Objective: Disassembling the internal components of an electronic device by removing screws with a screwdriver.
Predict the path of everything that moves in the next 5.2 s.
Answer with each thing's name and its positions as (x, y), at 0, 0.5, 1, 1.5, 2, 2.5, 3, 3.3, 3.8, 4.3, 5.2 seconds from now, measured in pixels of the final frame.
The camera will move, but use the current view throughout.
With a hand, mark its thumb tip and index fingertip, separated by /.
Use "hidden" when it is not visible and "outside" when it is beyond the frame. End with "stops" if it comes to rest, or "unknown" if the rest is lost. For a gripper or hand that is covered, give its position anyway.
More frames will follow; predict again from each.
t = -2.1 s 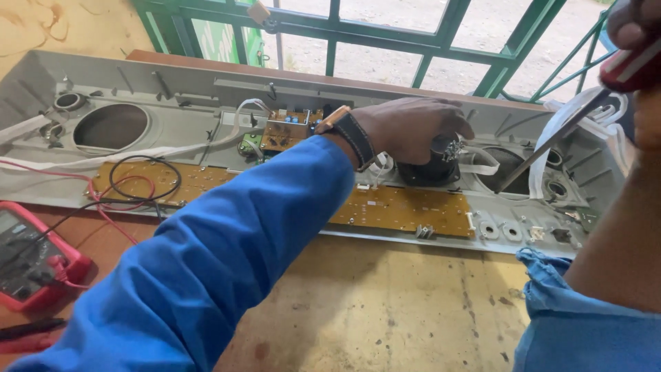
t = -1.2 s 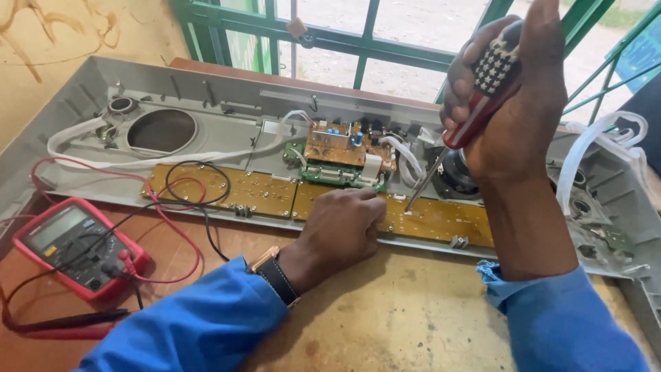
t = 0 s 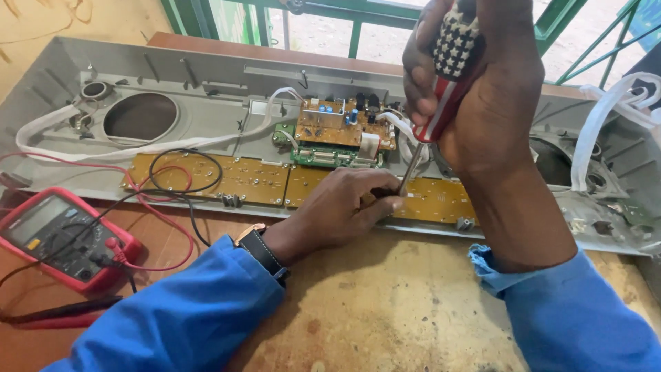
stars-and-stripes screwdriver: (439, 103) (430, 114) (461, 123) (456, 111) (467, 113) (454, 111) (466, 110) (457, 112) (456, 115) (449, 113) (349, 84)
left hand: (402, 203)/(395, 200) (403, 205)/(385, 207) (406, 204)/(397, 203) (415, 190)/(416, 196) (417, 195)/(408, 197) (420, 198)/(406, 197) (408, 192)/(417, 196) (423, 197)/(402, 197) (422, 196)/(401, 196) (414, 192)/(407, 197) (399, 167)/(390, 173)
right hand: outside/(419, 36) (479, 8)/(409, 61) outside/(477, 54) outside/(467, 25) outside/(473, 43) (525, 3)/(473, 18) outside/(464, 38) outside/(462, 24) (510, 23)/(446, 41) (431, 54)/(438, 50) (436, 85)/(416, 94)

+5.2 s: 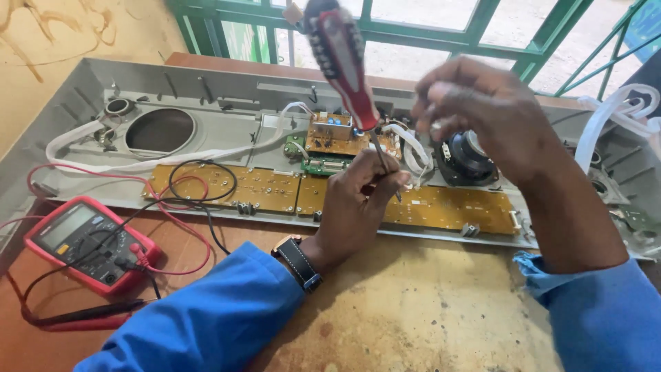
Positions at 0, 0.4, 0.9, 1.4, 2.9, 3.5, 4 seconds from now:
stars-and-stripes screwdriver: (356, 98) (333, 93) (324, 70) (336, 85) (356, 101) (375, 99) (387, 100)
left hand: (405, 175)/(396, 181) (390, 165)/(388, 163) (381, 152)/(379, 157) (370, 164)/(365, 172) (363, 159)/(357, 167) (367, 160)/(359, 166) (371, 158)/(369, 162)
right hand: (438, 98)/(420, 107) (400, 203)/(394, 185) (477, 141)/(482, 129) (477, 142)/(489, 129) (340, 106)/(366, 42) (398, 20)/(405, 61) outside/(403, 36)

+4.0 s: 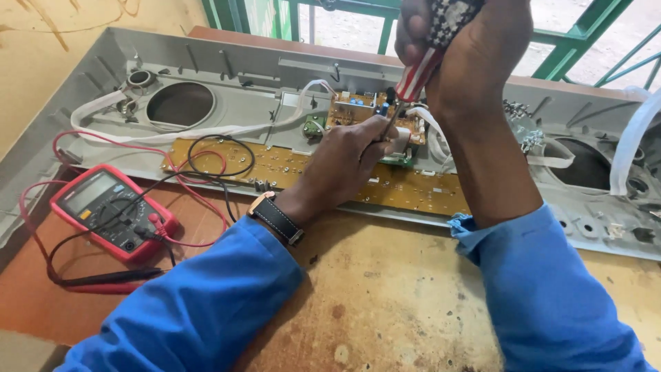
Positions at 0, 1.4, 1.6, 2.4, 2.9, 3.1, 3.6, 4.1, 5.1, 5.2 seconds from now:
stars-and-stripes screwdriver: (415, 77) (392, 75) (403, 82) (393, 76) (400, 75) (409, 77) (407, 77) (402, 75) (339, 41) (330, 37)
left hand: (393, 140)/(391, 145) (390, 133)/(388, 138) (388, 136)/(387, 143) (388, 131)/(383, 137) (399, 138)/(378, 141) (389, 134)/(394, 133) (390, 138)/(390, 141) (389, 138)/(379, 139) (381, 112)/(378, 112) (374, 107)/(373, 105)
right hand: outside/(440, 4) outside/(403, 5) outside/(406, 19) outside/(402, 2) outside outside outside/(411, 6) (382, 14)/(393, 13) (401, 149)/(396, 130) (393, 170)/(391, 143)

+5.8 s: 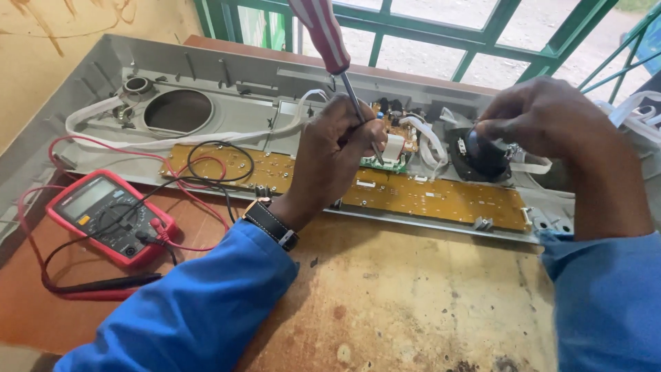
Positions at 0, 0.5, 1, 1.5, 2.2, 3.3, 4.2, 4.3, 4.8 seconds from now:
stars-and-stripes screwdriver: (335, 56) (340, 63) (361, 80) (413, 88) (431, 97) (469, 81) (455, 80) (467, 84) (453, 79)
left hand: (379, 125)/(372, 124) (382, 130)/(370, 132) (384, 144)/(377, 149) (419, 144)/(418, 141) (431, 147)/(421, 155) (440, 145)/(436, 144) (452, 139)/(419, 150) (450, 140)/(432, 149) (450, 146)/(419, 147)
right hand: (480, 128)/(484, 131) (500, 139)/(509, 137) (493, 119)/(513, 120) (411, 118)/(423, 78) (421, 108)/(442, 81) outside/(500, 7) outside outside/(486, 11) outside

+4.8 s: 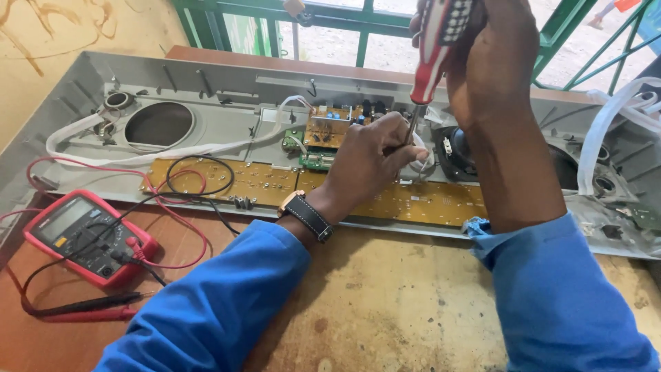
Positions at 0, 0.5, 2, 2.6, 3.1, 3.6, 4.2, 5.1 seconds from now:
stars-and-stripes screwdriver: (427, 81) (447, 89) (431, 90) (355, 55) (362, 59) (379, 64) (417, 74) (394, 92)
small metal screw: hidden hidden hidden (418, 179) (461, 156) (494, 138) hidden hidden
left hand: (430, 150)/(399, 151) (426, 155)/(408, 160) (420, 155)/(413, 158) (406, 121)/(402, 122) (412, 124)/(410, 124) (418, 135)/(412, 136) (416, 156)/(416, 159) (386, 169)/(391, 165)
right hand: outside outside/(464, 0) (395, 37)/(406, 30) (421, 173)/(415, 152) (444, 161)/(437, 144) (486, 145)/(500, 120) (428, 99)/(442, 37) (381, 85)/(418, 9)

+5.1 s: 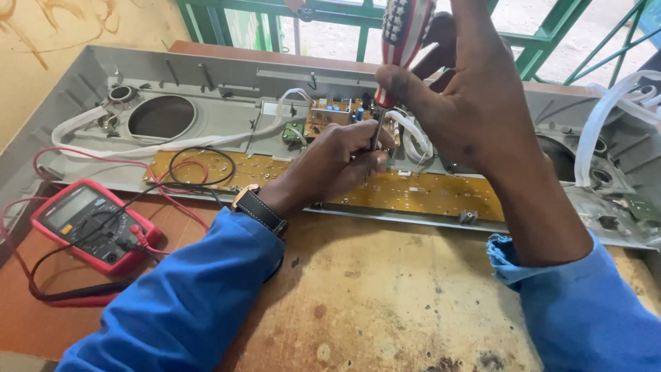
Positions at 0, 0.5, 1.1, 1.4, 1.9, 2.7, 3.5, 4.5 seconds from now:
stars-and-stripes screwdriver: (391, 81) (393, 87) (404, 91) (392, 86) (397, 87) (407, 89) (396, 86) (389, 72)
left hand: (384, 158)/(389, 154) (383, 162)/(385, 164) (386, 145)/(400, 148) (391, 144)/(387, 142) (382, 143)/(393, 149) (388, 150)/(388, 154) (383, 145)/(392, 150) (390, 141)/(371, 139)
right hand: (378, 73)/outside (393, 45)/(419, 15) outside/(394, 30) outside/(386, 18) outside/(393, 17) outside/(394, 8) (363, 31)/(381, 3) (361, 84)/(372, 44)

